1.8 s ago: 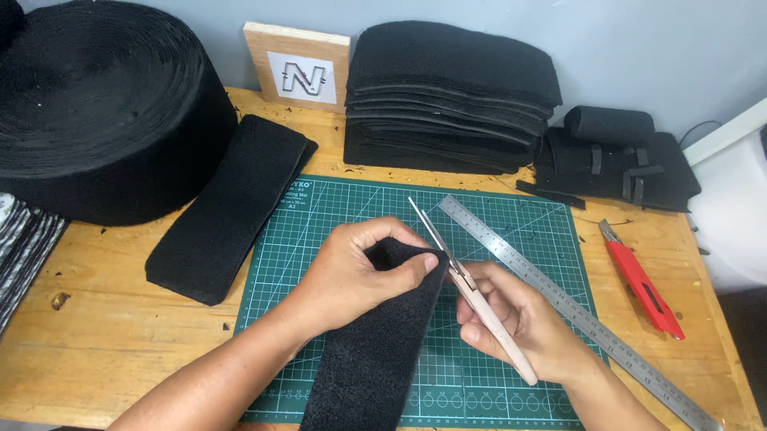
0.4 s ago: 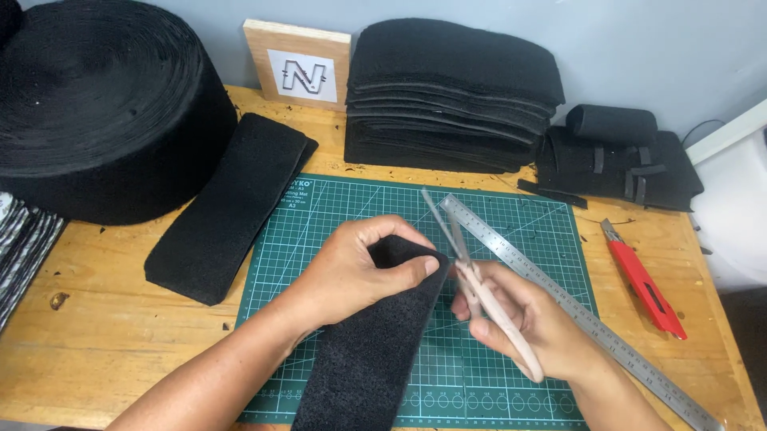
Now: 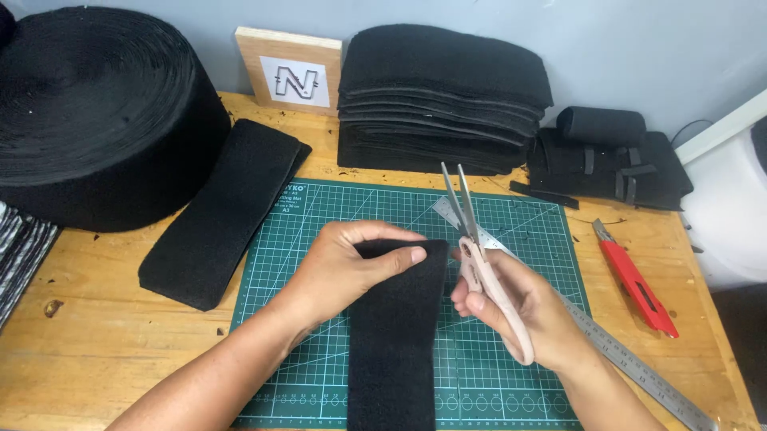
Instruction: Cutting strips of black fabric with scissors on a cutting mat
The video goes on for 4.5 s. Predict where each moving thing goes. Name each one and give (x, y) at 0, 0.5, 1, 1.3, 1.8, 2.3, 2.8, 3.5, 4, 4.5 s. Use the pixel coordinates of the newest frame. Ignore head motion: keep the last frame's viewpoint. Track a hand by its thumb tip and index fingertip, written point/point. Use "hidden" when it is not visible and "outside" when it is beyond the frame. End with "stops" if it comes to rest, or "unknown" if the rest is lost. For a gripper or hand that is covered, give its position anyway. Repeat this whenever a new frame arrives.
scissors with pale pink handles: (482, 261) (495, 247) (472, 258) (480, 272) (468, 291) (465, 291) stops
black fabric strip: (393, 345) (396, 352) (379, 347) (349, 334) (342, 340) stops
left hand: (422, 256)/(425, 241) (438, 268)/(445, 255) (436, 268)/(429, 262) (417, 250)/(410, 247) (421, 257)/(410, 255) stops
right hand: (467, 300)/(451, 259) (457, 293)/(466, 249) (442, 303)/(449, 254) (469, 313)/(450, 264) (459, 335)/(441, 280) (456, 334)/(440, 282) (456, 335)/(439, 285) (452, 331)/(437, 287) (454, 335)/(438, 289) (456, 336)/(439, 287)

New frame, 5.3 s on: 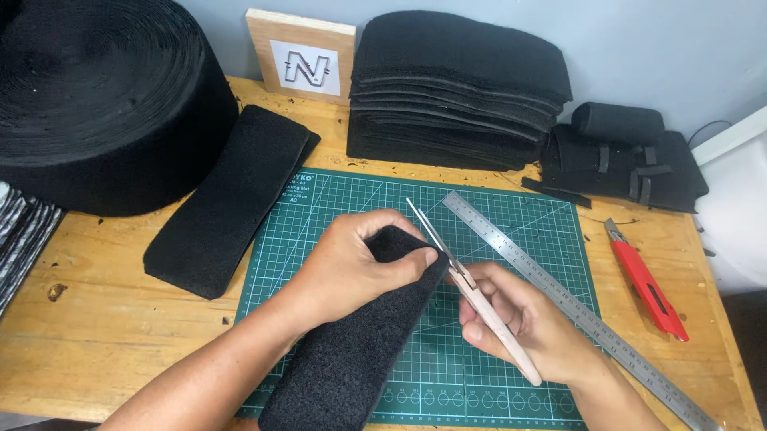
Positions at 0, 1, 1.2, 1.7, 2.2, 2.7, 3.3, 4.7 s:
scissors with pale pink handles: (471, 291) (494, 256) (495, 261) (502, 254) (479, 283) (472, 287) stops
black fabric strip: (346, 335) (370, 330) (402, 328) (448, 342) (417, 346) (416, 348) (415, 349) (408, 353)
left hand: (433, 255)/(428, 252) (426, 234)/(420, 234) (428, 229)/(425, 227) (434, 263)/(434, 259) (435, 258)/(437, 258) (436, 259)/(443, 259) (436, 261)/(441, 264) (436, 269)/(443, 266)
right hand: (463, 331)/(447, 281) (478, 294)/(465, 254) (468, 305)/(466, 257) (465, 297)/(475, 252) (465, 325)/(454, 272) (462, 332)/(447, 283) stops

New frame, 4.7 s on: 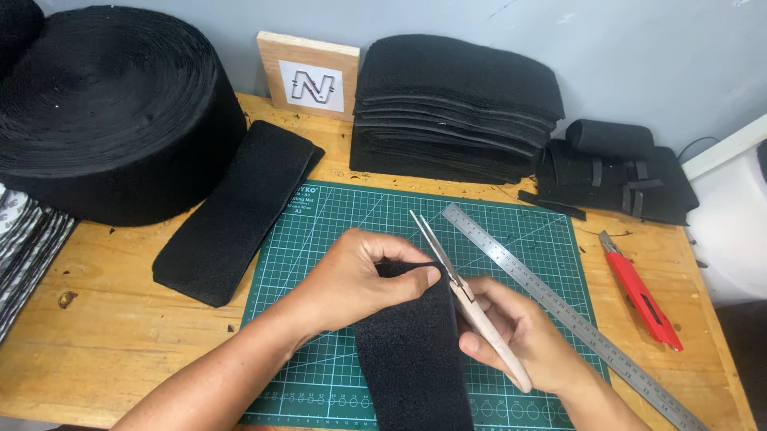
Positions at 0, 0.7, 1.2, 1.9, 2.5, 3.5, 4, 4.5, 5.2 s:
scissors with pale pink handles: (467, 300) (507, 260) (538, 235) (528, 230) (524, 231) (515, 235) (472, 258) (555, 227) (520, 238)
black fabric strip: (410, 359) (444, 338) (441, 319) (443, 319) (426, 315) (407, 262) (403, 241) (426, 233) (407, 302)
left hand: (437, 277)/(443, 275) (436, 267)/(442, 223) (410, 254)/(419, 241) (415, 246)/(426, 238) (407, 232)/(417, 228) (373, 188)/(381, 180) (358, 172)/(368, 166) (293, 150)/(342, 177) (418, 278)/(418, 280)
right hand: (459, 344)/(445, 296) (468, 302)/(482, 257) (490, 266)/(514, 231) (485, 259)/(519, 224) (482, 264)/(509, 227) (478, 265)/(500, 231) (447, 299)/(465, 253) (512, 263)/(539, 223) (495, 281)/(515, 236)

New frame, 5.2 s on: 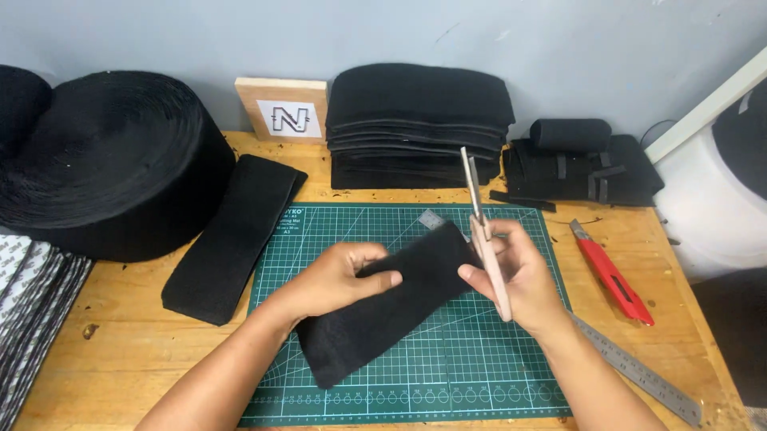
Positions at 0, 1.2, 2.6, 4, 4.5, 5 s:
scissors with pale pink handles: (483, 235) (475, 249) (453, 284) stops
black fabric strip: (387, 303) (418, 348) (391, 338) stops
left hand: (395, 280)/(395, 282) (440, 267)/(438, 255) (416, 258)/(411, 253) stops
right hand: (465, 276)/(479, 233) (452, 282)/(471, 241) (445, 325)/(433, 270) (440, 322)/(428, 275) (439, 321)/(431, 273) (439, 320)/(429, 281)

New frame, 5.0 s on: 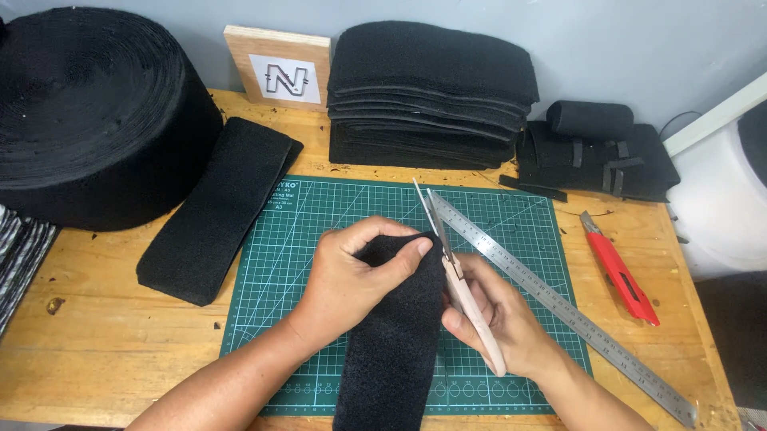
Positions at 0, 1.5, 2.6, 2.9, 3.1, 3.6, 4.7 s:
black fabric strip: (391, 335) (372, 334) (356, 334) (358, 336) (357, 336) (355, 337) (344, 338)
left hand: (425, 247)/(419, 240) (422, 249)/(419, 245) (420, 255)/(415, 254) (423, 258)/(413, 259) (423, 259)/(417, 258) stops
right hand: (446, 317)/(435, 272) (452, 321)/(444, 274) (460, 331)/(436, 276) (456, 330)/(435, 280) (458, 332)/(437, 280) (456, 331)/(435, 275) (453, 336)/(438, 282)

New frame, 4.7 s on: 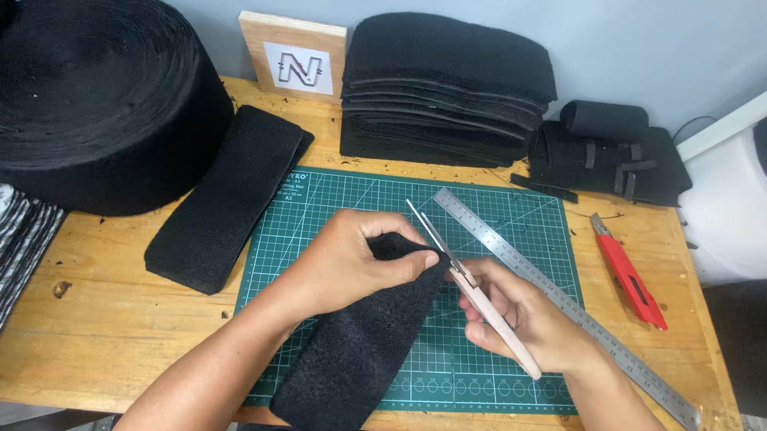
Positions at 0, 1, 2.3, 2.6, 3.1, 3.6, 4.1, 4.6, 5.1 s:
scissors with pale pink handles: (470, 287) (475, 274) (494, 257) (486, 264) (490, 243) (513, 221) (499, 228) (473, 249) (465, 260)
black fabric strip: (356, 332) (351, 328) (403, 334) (402, 333) (410, 322) (410, 330) (410, 337) (406, 324) (404, 325)
left hand: (435, 260)/(433, 259) (428, 256)/(424, 253) (439, 248)/(439, 238) (436, 243)/(437, 238) (434, 231)/(438, 215) (428, 242)/(441, 224) (436, 246)/(443, 231) (426, 229)/(428, 219) (429, 232)/(430, 220)
right hand: (464, 334)/(449, 279) (467, 317)/(454, 272) (476, 304)/(468, 247) (475, 311)/(460, 256) (471, 277)/(466, 241) (479, 252)/(492, 216) (472, 260)/(481, 223) (456, 282)/(455, 250) (453, 292)/(447, 260)

